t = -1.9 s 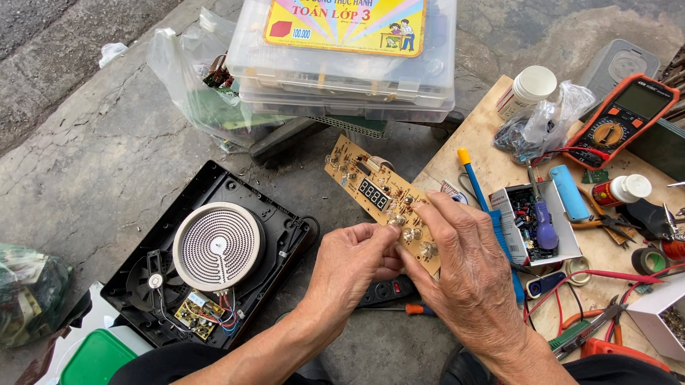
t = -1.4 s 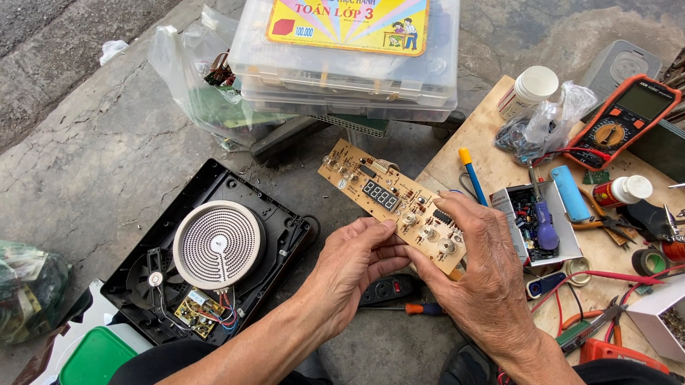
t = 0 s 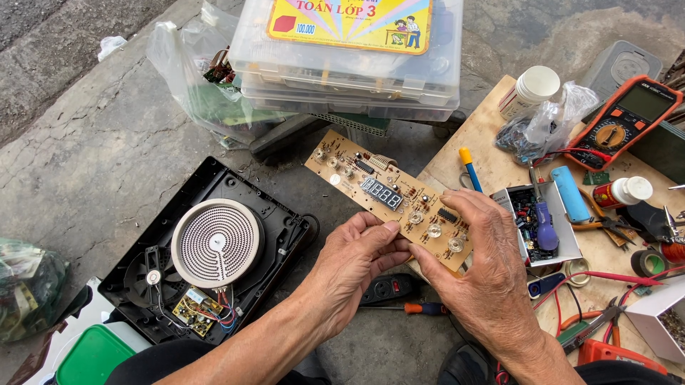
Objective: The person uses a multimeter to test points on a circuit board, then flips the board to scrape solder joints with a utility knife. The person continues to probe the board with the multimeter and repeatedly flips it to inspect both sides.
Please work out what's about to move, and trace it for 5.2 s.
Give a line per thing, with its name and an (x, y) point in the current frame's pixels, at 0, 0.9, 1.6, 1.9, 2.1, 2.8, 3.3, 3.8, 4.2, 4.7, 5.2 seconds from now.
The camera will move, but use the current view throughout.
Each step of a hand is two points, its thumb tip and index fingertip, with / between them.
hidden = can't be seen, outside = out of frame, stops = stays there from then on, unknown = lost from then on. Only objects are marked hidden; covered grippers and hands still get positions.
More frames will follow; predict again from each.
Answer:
tan and green circuit board with digit display: (390, 200) (386, 199) (344, 241) (367, 271) (371, 278) stops
left hand: (395, 221)/(395, 225) (406, 237)/(396, 222) (360, 286)/(353, 256) (367, 315)/(364, 281) (369, 320)/(367, 287) (373, 317)/(367, 290) (375, 321)/(369, 289) (375, 320)/(369, 289) stops
right hand: (415, 248)/(447, 198) (414, 248)/(442, 200) (367, 301)/(386, 256) (370, 343)/(397, 300) (370, 348)/(394, 308) stops

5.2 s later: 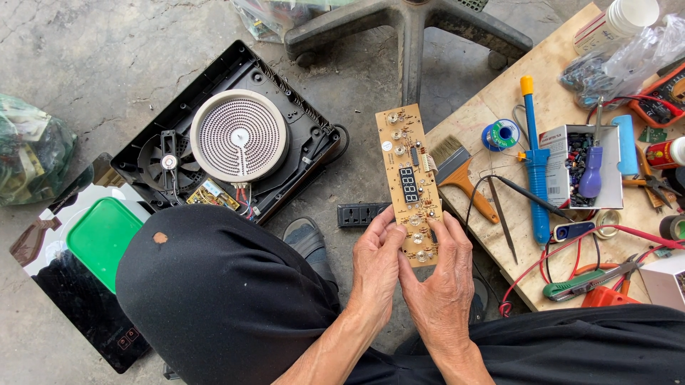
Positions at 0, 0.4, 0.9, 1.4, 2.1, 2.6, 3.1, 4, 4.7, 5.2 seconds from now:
tan and green circuit board with digit display: (411, 186) (410, 185) (409, 186) (406, 186) (407, 186) (427, 198) (444, 223) (442, 244) stops
left hand: (402, 225)/(403, 205) (403, 226)/(400, 205) (403, 224)/(400, 202) (403, 225)/(401, 204) (403, 223)/(399, 207) (421, 236)/(418, 221) (419, 249)/(414, 232) (401, 219)/(405, 203) stops
right hand: (400, 251)/(435, 217) (399, 251)/(434, 218) (400, 254)/(423, 217) (402, 253)/(423, 216) (400, 253)/(440, 214) (435, 228)/(478, 192) (432, 232)/(470, 194) (431, 252)/(458, 212) (430, 253)/(451, 214) (432, 252)/(451, 216)

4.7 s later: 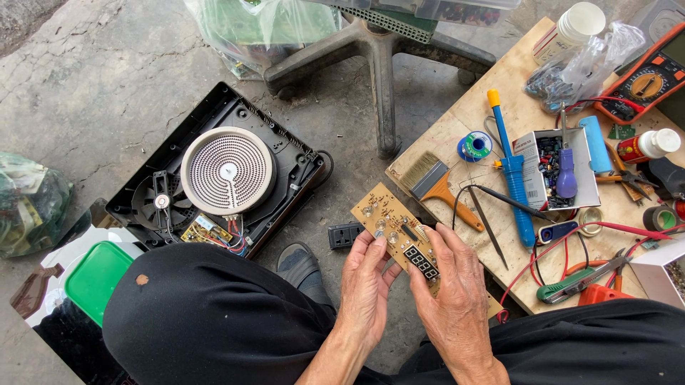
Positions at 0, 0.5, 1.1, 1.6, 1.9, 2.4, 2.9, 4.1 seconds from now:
tan and green circuit board with digit display: (425, 260) (425, 260) (425, 261) (424, 261) (422, 264) (420, 266) (421, 266) (414, 268)
left hand: (382, 239)/(385, 224) (387, 240)/(388, 225) (388, 241)/(391, 228) (385, 240)/(389, 227) (380, 234)/(387, 224) (378, 234)/(385, 227) (377, 235)/(385, 228) (357, 230)/(370, 222)
right hand: (414, 268)/(429, 228) (416, 267)/(429, 230) (416, 268)/(429, 230) (416, 268)/(431, 231) (413, 270)/(426, 233) (411, 271)/(424, 234) (409, 272)/(423, 234) (407, 276)/(418, 237)

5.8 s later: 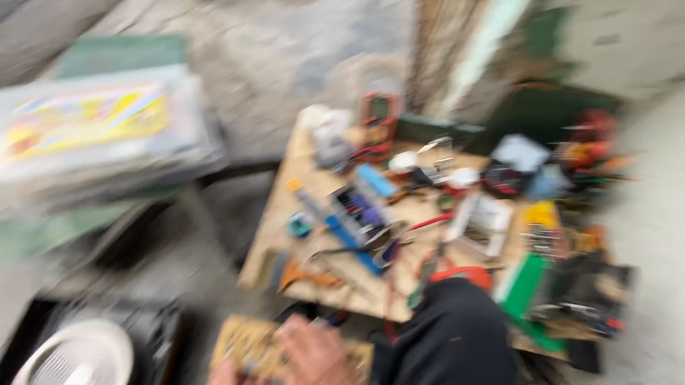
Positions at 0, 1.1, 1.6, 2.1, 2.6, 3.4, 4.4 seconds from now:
tan and green circuit board with digit display: (291, 358) (209, 259) (232, 236) (237, 233) (239, 240) (244, 242) (245, 243)
left hand: (276, 372)/(279, 361) (91, 301)/(112, 271) (159, 245)/(160, 238) (171, 248)/(176, 238) (184, 253)/(171, 240) (193, 255)/(179, 240) (195, 257)/(186, 244)
right hand: (289, 364)/(280, 337) (226, 290)/(172, 239) (237, 269)/(202, 218) (242, 265)/(210, 221) (246, 270)/(220, 238) (250, 272)/(225, 239) (251, 273)/(226, 240)

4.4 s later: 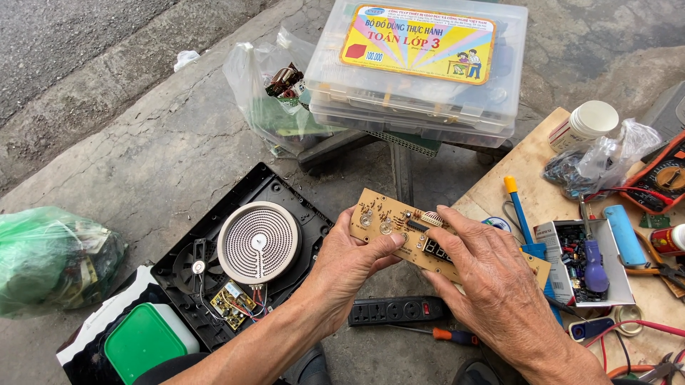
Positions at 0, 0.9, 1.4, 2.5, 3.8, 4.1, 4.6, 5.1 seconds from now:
tan and green circuit board with digit display: (446, 245) (447, 244) (447, 242) (441, 237) (447, 252) (444, 258) (448, 268) (453, 270)
left hand: (399, 237)/(382, 211) (402, 238)/(383, 212) (386, 231)/(385, 207) (382, 221)/(388, 210) (396, 212)/(401, 188) (397, 216)/(387, 200) (412, 218)/(412, 218) (421, 219)/(418, 221)
right hand: (432, 274)/(429, 232) (432, 272)/(430, 231) (431, 273)/(434, 222) (430, 264)/(428, 216) (455, 240)/(428, 208) (455, 238)/(420, 226) (452, 248)/(423, 232) (452, 252)/(429, 230)

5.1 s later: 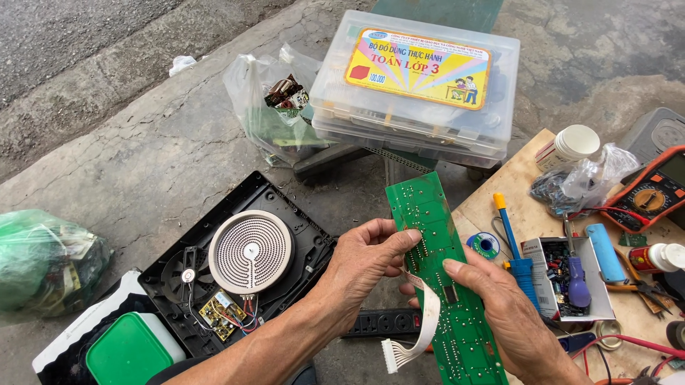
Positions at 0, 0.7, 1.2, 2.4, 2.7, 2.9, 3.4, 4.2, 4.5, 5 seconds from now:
tan and green circuit board with digit display: (446, 283) (439, 273) (444, 263) (443, 253) (443, 253) (443, 250) (445, 249) (445, 250) (442, 262) (442, 268)
left hand: (417, 234)/(413, 235) (414, 234)/(415, 235) (399, 214)/(429, 221) (406, 235)/(424, 229) (405, 232)/(421, 222) (402, 231)/(415, 219) (400, 227)/(410, 220) (407, 231)/(414, 219) (415, 229)/(426, 225) (418, 244)/(439, 216)
right hand: (446, 266)/(423, 243) (434, 273)/(421, 231) (429, 275)/(435, 229) (423, 276)/(440, 221) (422, 272)/(439, 221) (425, 272)/(437, 223) (425, 271)/(436, 224) (429, 276)/(434, 224) (420, 287)/(433, 220) (432, 284)/(440, 215)

